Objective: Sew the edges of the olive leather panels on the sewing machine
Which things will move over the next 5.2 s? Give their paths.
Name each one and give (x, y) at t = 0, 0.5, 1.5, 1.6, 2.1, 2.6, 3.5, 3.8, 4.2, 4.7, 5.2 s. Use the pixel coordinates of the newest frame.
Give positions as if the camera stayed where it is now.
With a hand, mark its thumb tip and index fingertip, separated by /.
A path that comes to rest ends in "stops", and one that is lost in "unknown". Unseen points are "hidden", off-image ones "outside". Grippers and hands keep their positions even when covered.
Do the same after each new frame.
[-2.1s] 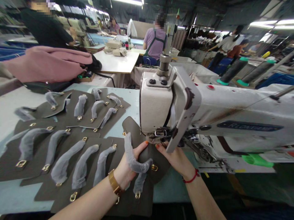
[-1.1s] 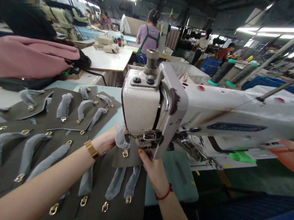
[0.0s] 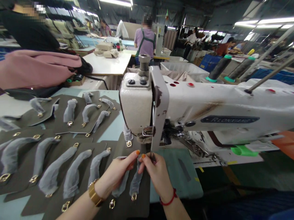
olive leather panel with wrapped handle: (129, 141) (129, 136) (120, 144) (120, 142) (119, 143) (107, 152) (109, 152) (112, 144) (112, 137) (115, 140) (115, 140)
small metal thread snips: (153, 159) (161, 169) (159, 161) (155, 158) (143, 149) (146, 154) (151, 164) (151, 155) (150, 153) (150, 151) (149, 149)
left hand: (138, 153)/(137, 165) (137, 144)/(130, 155) (140, 149)/(142, 153) (133, 159)/(134, 158) (127, 149)/(133, 138) (134, 154)/(137, 141) (133, 152)/(139, 143) (127, 133)/(122, 130) unknown
right hand: (143, 154)/(140, 162) (153, 164)/(151, 171) (152, 156)/(148, 164) (149, 152)/(144, 161) (137, 146)/(136, 157) (142, 147)/(138, 151) (143, 157)/(137, 169) (144, 151)/(138, 166) (144, 144)/(136, 152) stops

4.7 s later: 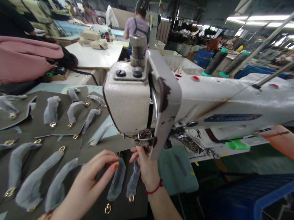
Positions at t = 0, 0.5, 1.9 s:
olive leather panel with wrapped handle: (108, 142) (107, 141) (103, 182)
small metal thread snips: (147, 151) (146, 148) (156, 161)
left hand: (120, 165)/(121, 159) (133, 144)/(131, 156) (136, 145)/(140, 154)
right hand: (140, 142)/(132, 151) (139, 143)/(133, 152) (149, 156)/(146, 164)

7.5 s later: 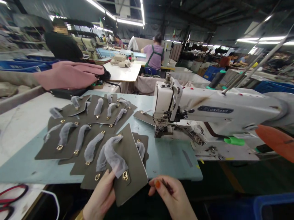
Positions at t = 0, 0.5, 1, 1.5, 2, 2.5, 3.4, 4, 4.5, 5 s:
olive leather panel with wrapped handle: (125, 165) (132, 165) (172, 188) (162, 177) (160, 189) (157, 189) (150, 194) (145, 189) (139, 175) (134, 164)
small metal thread snips: (167, 186) (169, 182) (172, 179) hidden hidden hidden (182, 197) (165, 186) (159, 184) (154, 182)
right hand: (158, 178)/(152, 187) (131, 210)/(137, 181) (158, 175)/(161, 180) (148, 174)/(155, 171) (159, 188)/(170, 191) unknown

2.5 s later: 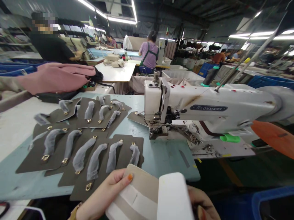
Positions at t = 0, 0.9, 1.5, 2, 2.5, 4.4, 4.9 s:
olive leather panel with wrapped handle: (149, 199) (146, 205) (130, 200) (128, 184) (126, 171) (138, 132) (137, 130)
small metal thread snips: hidden (177, 204) (158, 194) (152, 193) (146, 191) (155, 138) (156, 141)
left hand: (134, 175)/(137, 183) (134, 180)/(139, 181) (122, 186)/(128, 179) unknown

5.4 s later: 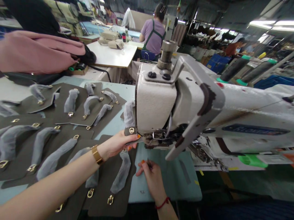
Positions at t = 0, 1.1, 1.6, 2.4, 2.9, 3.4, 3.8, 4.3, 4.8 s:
olive leather panel with wrapped handle: (122, 117) (122, 117) (102, 125) (58, 142) (128, 41) hidden hidden hidden hidden
olive leather panel with wrapped handle: (131, 124) (120, 148) (123, 152) (121, 143) (121, 144) (121, 139) (113, 147) (114, 146) (114, 142)
small metal thread snips: (150, 165) hidden hidden (137, 141) (138, 175) (153, 163) (152, 162) (153, 158) (152, 161)
left hand: (137, 139)/(137, 141) (149, 156)/(154, 163) unknown
right hand: (144, 160)/(138, 172) (147, 163)/(144, 164) unknown

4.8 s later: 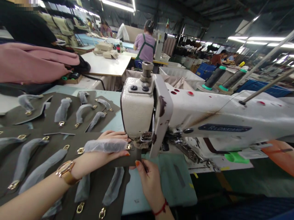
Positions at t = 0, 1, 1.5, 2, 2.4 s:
olive leather panel with wrapped handle: (108, 151) (106, 150) (106, 146) (113, 142) (113, 149)
small metal thread snips: (145, 166) (145, 165) (146, 158) (146, 154) (145, 153)
right hand: (138, 161)/(131, 168) (138, 159)/(135, 174) (138, 153)/(135, 166) (139, 147)/(136, 161) (139, 147)/(138, 165)

